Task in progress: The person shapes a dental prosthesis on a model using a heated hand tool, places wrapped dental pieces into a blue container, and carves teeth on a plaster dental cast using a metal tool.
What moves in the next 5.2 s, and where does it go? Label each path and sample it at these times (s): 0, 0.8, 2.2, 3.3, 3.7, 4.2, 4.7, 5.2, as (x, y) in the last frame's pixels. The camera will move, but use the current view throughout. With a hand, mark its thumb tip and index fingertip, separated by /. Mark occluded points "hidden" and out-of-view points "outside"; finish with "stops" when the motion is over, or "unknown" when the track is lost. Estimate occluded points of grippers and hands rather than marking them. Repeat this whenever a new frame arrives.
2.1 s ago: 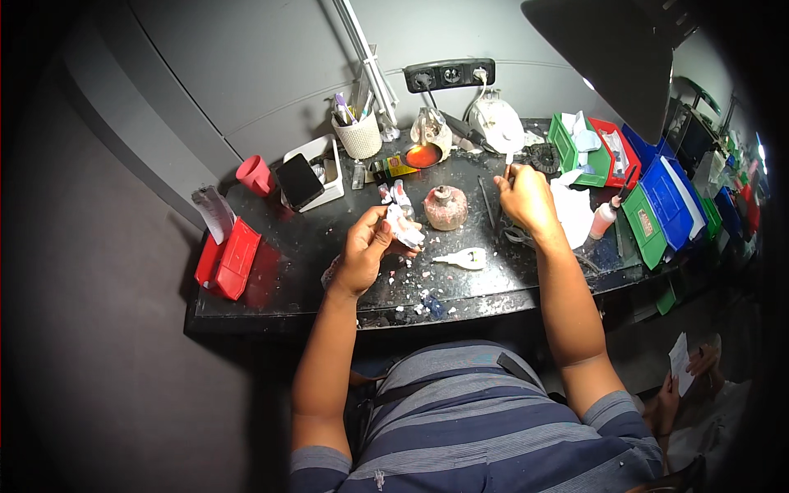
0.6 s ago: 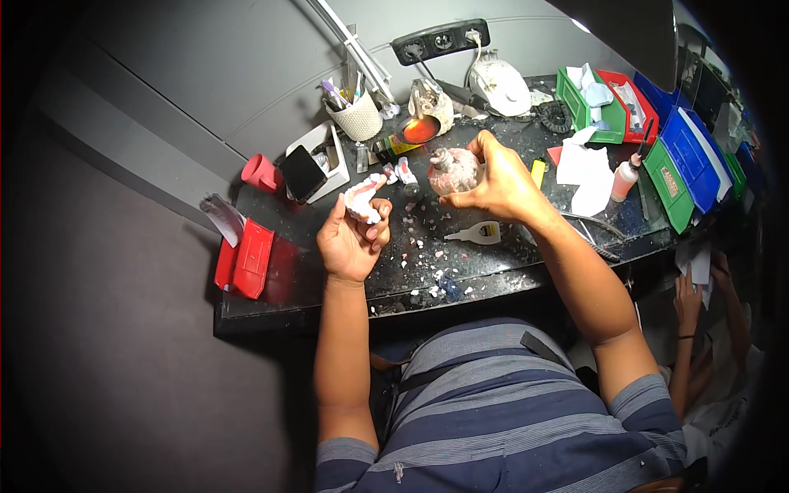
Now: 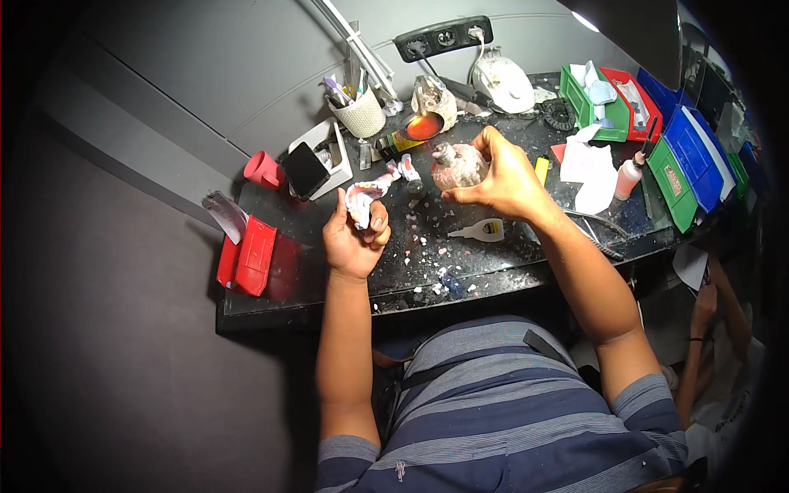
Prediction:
round glass spirit lamp: (459, 169) (459, 168) (459, 169) (435, 198) (424, 215) (422, 215) (425, 210) (431, 201)
left hand: (335, 184)/(371, 184) (330, 186)/(376, 179) (327, 188)/(378, 177) (390, 194)/(345, 177) (388, 195)/(347, 189) (387, 196)/(348, 190) (387, 196)/(344, 188) (392, 196)/(341, 186)
right hand: (451, 191)/(478, 151) (451, 193)/(480, 152) (451, 193)/(478, 153) (438, 224)/(441, 177) (428, 241)/(429, 194) (426, 240)/(429, 195) (426, 235)/(432, 189) (431, 224)/(436, 182)

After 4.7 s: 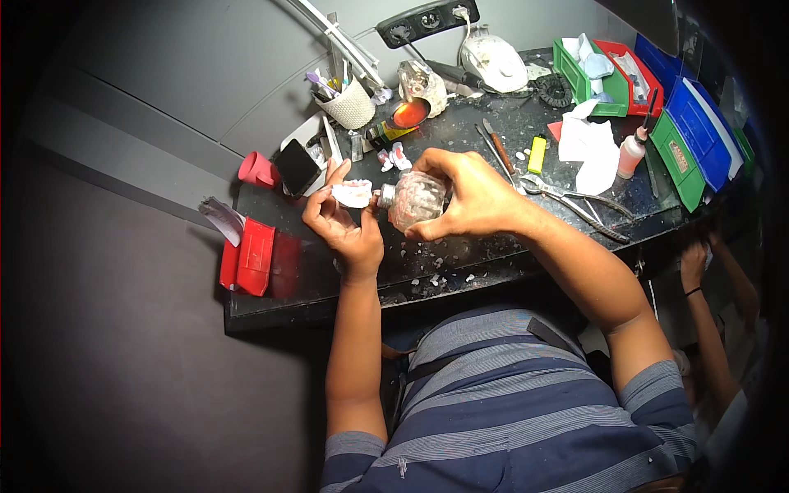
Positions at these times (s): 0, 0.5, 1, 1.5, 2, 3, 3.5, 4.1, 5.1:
white dental model with pink wax: (353, 194) (353, 191) (357, 194) (357, 186) (378, 182) (380, 183) (378, 183) (373, 181) (372, 181)
round glass spirit lamp: (415, 201) (421, 191) (412, 206) (419, 197) (429, 181) (435, 178) (428, 195) (434, 191) (423, 199)
left hand: (378, 188)/(332, 185) (383, 188)/(329, 183) (380, 191)/(338, 186) (381, 193)/(337, 175) (393, 201)/(367, 157) (392, 200)/(370, 158) (392, 200)/(370, 158) (389, 197)/(362, 156) (390, 195)/(362, 155)
right hand: (418, 227)/(423, 178) (423, 215)/(426, 171) (418, 233)/(421, 187) (422, 221)/(427, 179) (430, 207)/(435, 164) (437, 201)/(443, 164) (432, 219)/(437, 178) (437, 213)/(444, 173) (430, 220)/(435, 179)

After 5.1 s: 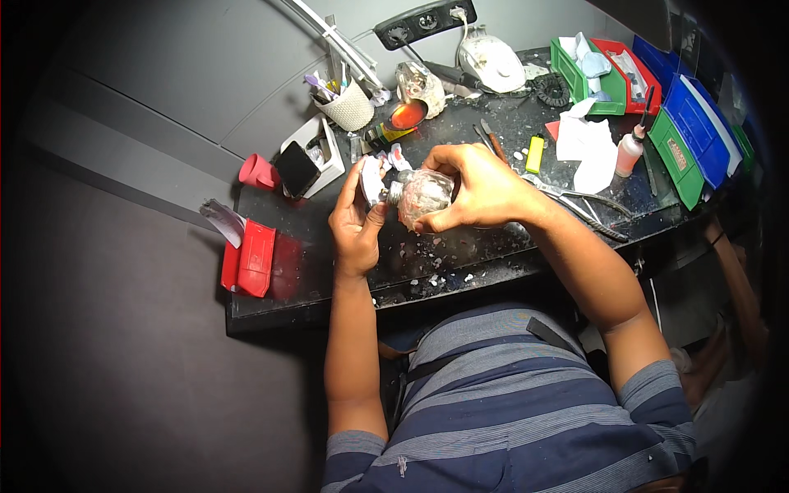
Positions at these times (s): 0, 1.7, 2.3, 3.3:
white dental model with pink wax: (372, 181) (370, 181) (245, 479) outside
round glass spirit lamp: (423, 198) (447, 167) hidden hidden
left hand: (390, 195)/(362, 156) (383, 197)/(355, 160) (260, 484)/(219, 469) outside
right hand: (430, 220)/(435, 179) (445, 184)/(464, 147) (461, 151)/(458, 127) (508, 149)/(499, 129)

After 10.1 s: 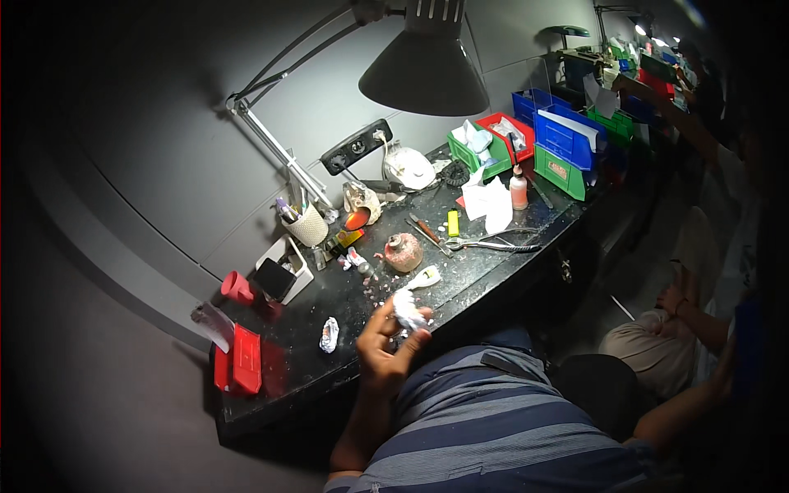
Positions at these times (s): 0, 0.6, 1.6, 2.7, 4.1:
white dental model with pink wax: (408, 311) (369, 309) stops
blue plastic bin: (747, 351) (547, 252) (381, 353) (378, 365) (384, 340)
white and pink paper slips: hidden (580, 230) (507, 172) (490, 260) (470, 232)
left hand: (424, 331)/(406, 296) (361, 311)/(341, 297) (354, 378)/(331, 350) (301, 370)/(322, 353) (320, 357)/(327, 327)

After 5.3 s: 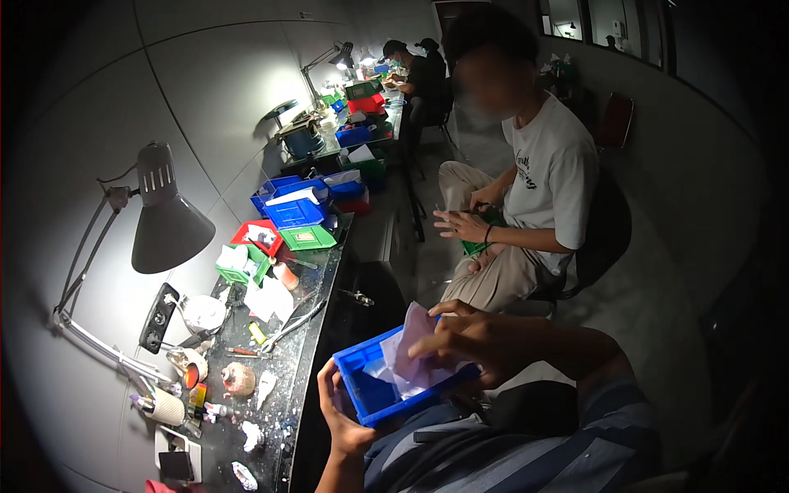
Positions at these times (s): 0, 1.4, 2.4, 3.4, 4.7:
blue plastic bin: (401, 373) (690, 350) (739, 308) (728, 315) (680, 337)
white and pink paper slips: (417, 354) (723, 324) hidden (749, 283) (692, 304)
left hand: (397, 421)/(337, 351) (392, 358)/(390, 354) (414, 360)/(408, 358) (409, 364)/(405, 362) (397, 361)/(395, 361)
right hand: (454, 392)/(419, 357) (726, 334)/(732, 285) (752, 316)/(754, 291) (739, 297)/(734, 272) (719, 300)/(708, 251)

